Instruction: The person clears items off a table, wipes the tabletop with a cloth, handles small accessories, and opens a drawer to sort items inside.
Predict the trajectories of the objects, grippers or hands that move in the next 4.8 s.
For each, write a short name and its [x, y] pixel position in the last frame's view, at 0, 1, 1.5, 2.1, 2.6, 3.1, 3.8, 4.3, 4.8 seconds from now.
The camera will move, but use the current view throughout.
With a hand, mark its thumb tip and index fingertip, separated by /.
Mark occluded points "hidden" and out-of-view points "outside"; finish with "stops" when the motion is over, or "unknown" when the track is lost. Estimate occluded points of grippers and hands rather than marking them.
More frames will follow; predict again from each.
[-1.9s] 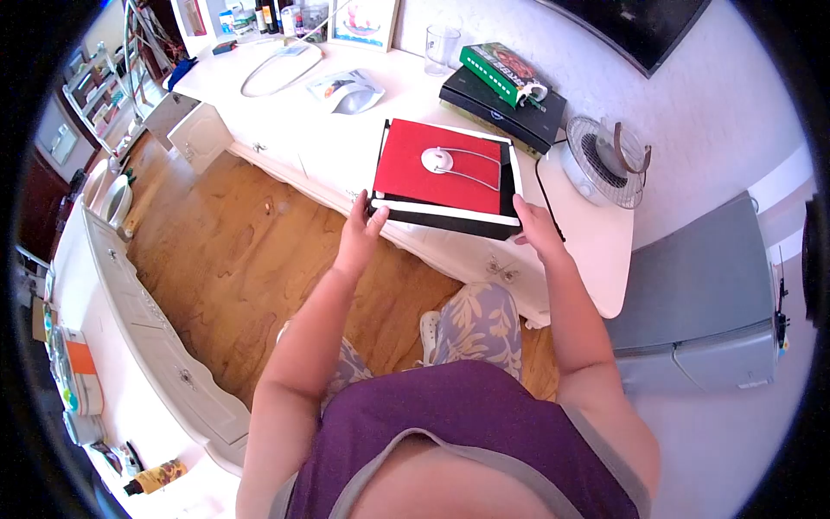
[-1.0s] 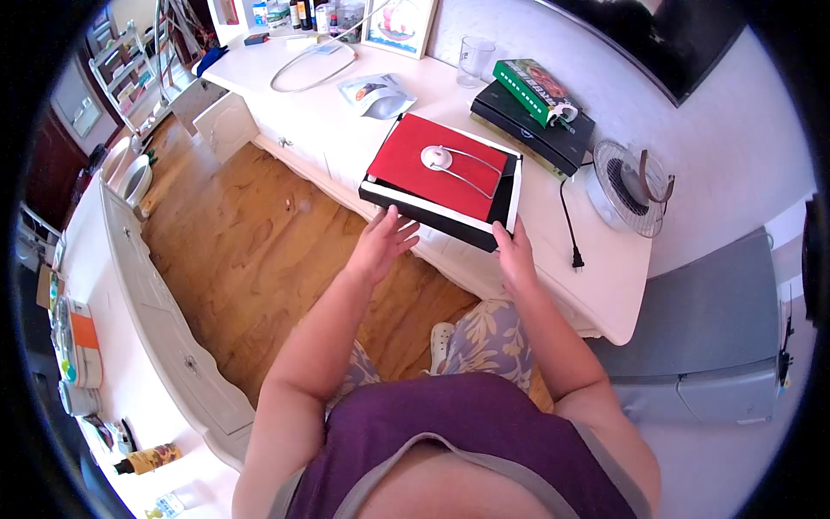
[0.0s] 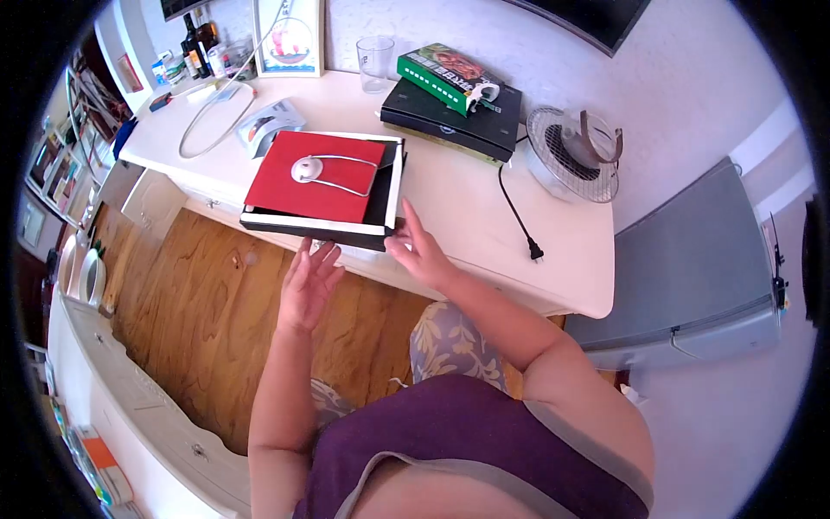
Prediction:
black gift box with red bag on top: [324, 186] [308, 169] stops
clear drinking glass: [375, 64] [368, 60] [367, 64] [444, 151] [564, 227] [590, 235] [588, 238] [596, 232] [596, 232]
left hand: [304, 253]/[314, 237] [273, 245]/[290, 233] [224, 276]/[242, 255] [248, 285]/[267, 265] [292, 293]/[305, 277] [306, 308]/[315, 297] [310, 312]/[318, 302] [318, 310]/[324, 298] [320, 305]/[326, 292]
right hand: [386, 244]/[405, 202] [363, 74]/[375, 53] [359, 65]/[373, 61] [457, 149]/[474, 146] [582, 242]/[593, 240] [600, 245]/[610, 244] [599, 251]/[609, 249] [576, 231]/[575, 215] [473, 135]/[470, 130]

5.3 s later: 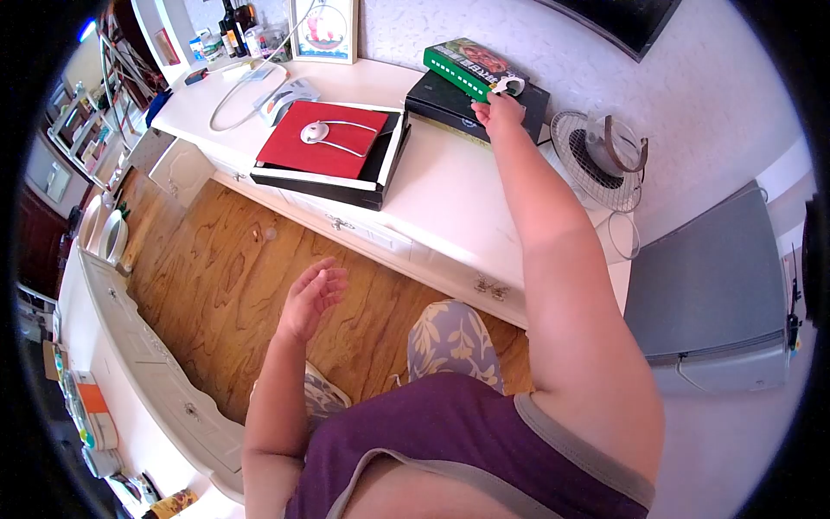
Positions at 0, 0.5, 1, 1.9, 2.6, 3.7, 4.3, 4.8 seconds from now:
black gift box with red bag on top: [329, 149] [329, 149] [329, 149] [329, 149] [330, 149] [334, 134] [434, 73] [484, 85]
flat black box: [469, 108] [473, 108] [470, 104] [463, 142] [462, 205] [462, 202] [459, 200] [471, 206]
green coffee carton: [473, 69] [495, 98] [491, 85] [488, 125] [485, 189] [480, 191] [480, 191] [490, 195]
right hand: [489, 95]/[495, 93] [520, 140]/[515, 150] [530, 125]/[520, 124] [535, 179]/[529, 173] [544, 250]/[533, 237] [539, 248]/[527, 235] stops

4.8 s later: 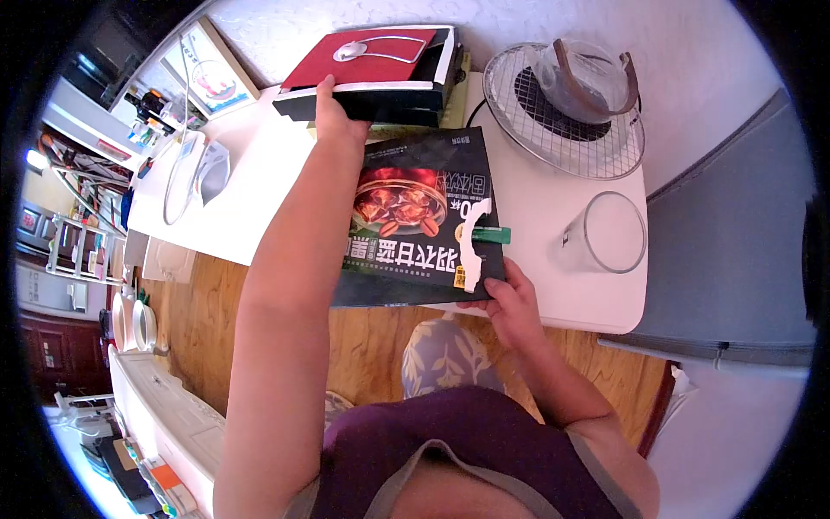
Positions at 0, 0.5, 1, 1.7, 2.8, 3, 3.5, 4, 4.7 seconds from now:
black gift box with red bag on top: [370, 70] [384, 71] [400, 65] stops
clear drinking glass: [603, 235] [603, 235] [603, 235] [603, 235] [346, 180] [322, 161] [289, 109] [319, 65] [299, 70]
flat black box: [412, 223] [404, 224] [395, 227] [346, 263] [238, 330] [243, 338] [248, 326] [249, 320] [222, 330]
green coffee carton: [415, 218] [401, 221] [397, 217] [331, 239] [221, 312] [229, 317] [236, 311] [241, 310] [201, 312]
left hand: [330, 75]/[344, 77] [335, 86]/[348, 118] [299, 256]/[322, 254] [276, 333]/[278, 308] [221, 410]/[213, 396] [222, 412]/[213, 398] [214, 394]/[209, 380] [213, 389]/[207, 371] [195, 419]/[187, 399]
right hand: [488, 281]/[481, 254] [489, 278]/[479, 255] [486, 277]/[473, 255] [591, 213]/[645, 194] [350, 206]/[382, 170] [328, 189]/[354, 157] [296, 135]/[321, 112] [316, 90]/[340, 82] [223, 259]/[227, 262]

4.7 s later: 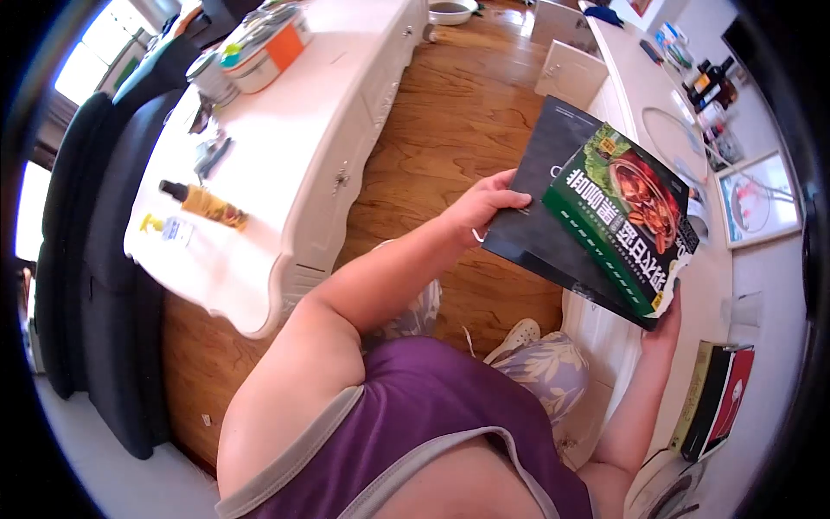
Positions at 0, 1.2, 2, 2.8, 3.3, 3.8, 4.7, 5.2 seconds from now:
flat black box: [584, 221] [298, 124] [298, 127] [309, 124] stops
green coffee carton: [622, 218] [298, 91] [293, 103] [299, 98] stops
left hand: [528, 198]/[538, 176] [268, 156]/[279, 153] [286, 167]/[242, 152] [311, 181]/[305, 156] [331, 255]/[347, 245] [335, 264]/[347, 254] [317, 244]/[324, 240] [322, 234]/[329, 230]
right hand: [676, 283]/[663, 269] [424, 349]/[433, 332] [436, 334]/[445, 317] [550, 390]/[551, 387] [497, 388]/[491, 388] [532, 357]/[522, 362] [554, 346]/[549, 349] [592, 312]/[590, 311]

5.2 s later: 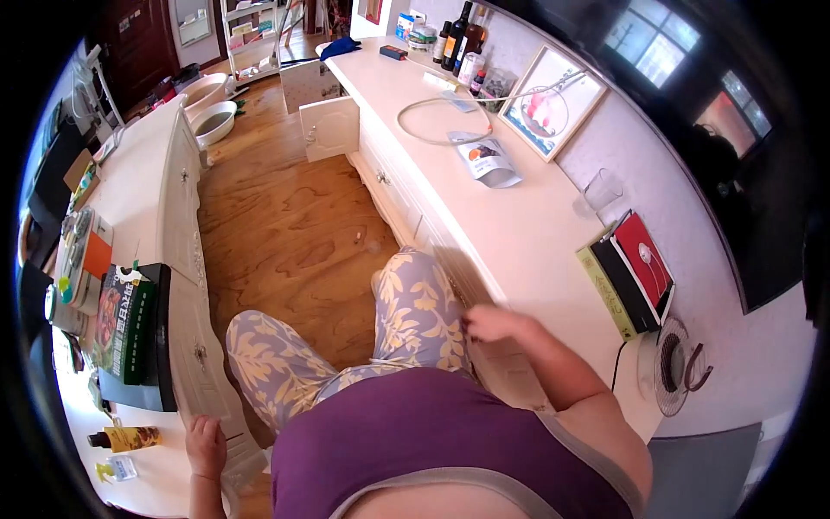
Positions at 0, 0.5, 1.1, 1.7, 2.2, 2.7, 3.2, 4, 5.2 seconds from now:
green coffee carton: [124, 324] [124, 324] [124, 324] [124, 324] [124, 324] [124, 324] [124, 324] [124, 324] [128, 304]
white snack pouch: [485, 160] [485, 160] [493, 164] [541, 150] [506, 140] [510, 137] [547, 142] [538, 151] [538, 151]
left hand: [216, 430]/[217, 425] [214, 426]/[214, 416] [340, 72]/outside [443, 72]/outside outside unknown
right hand: [465, 333]/[465, 330] [506, 154]/[511, 158] [514, 162]/[513, 161] [548, 168]/[551, 170] [521, 172]/[523, 172] [523, 164]/[520, 171] [551, 169]/[549, 176] [465, 135]/[467, 130] [167, 282]/[168, 291]

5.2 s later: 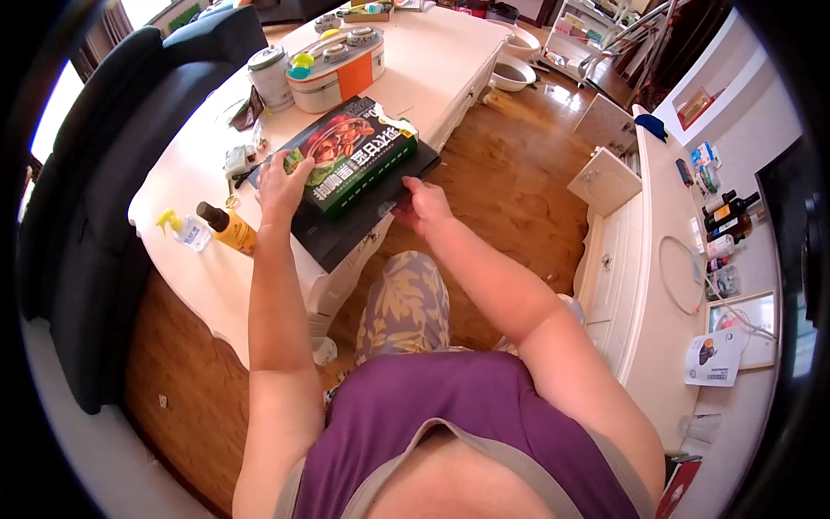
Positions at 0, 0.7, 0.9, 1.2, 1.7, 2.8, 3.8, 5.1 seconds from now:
flat black box: [350, 192] [365, 191] [380, 190] [418, 191] [496, 180] [602, 96] [665, 140] [657, 135]
green coffee carton: [350, 153] [370, 158] [385, 162] [425, 163] [509, 158] [602, 73] [674, 133] [666, 132]
left hand: [310, 161]/[286, 152] [306, 180]/[302, 190] [317, 192]/[321, 192] [339, 196]/[347, 180] [459, 197]/[470, 197] [579, 84]/[576, 77] [656, 119]/[655, 118] [632, 110]/[635, 110]
right hand: [403, 177]/[396, 182] [407, 179]/[409, 175] [422, 189]/[425, 179] [458, 202]/[469, 187] [516, 203]/[540, 196] [634, 178]/[645, 175] [640, 199]/[650, 192] [638, 206]/[646, 198]

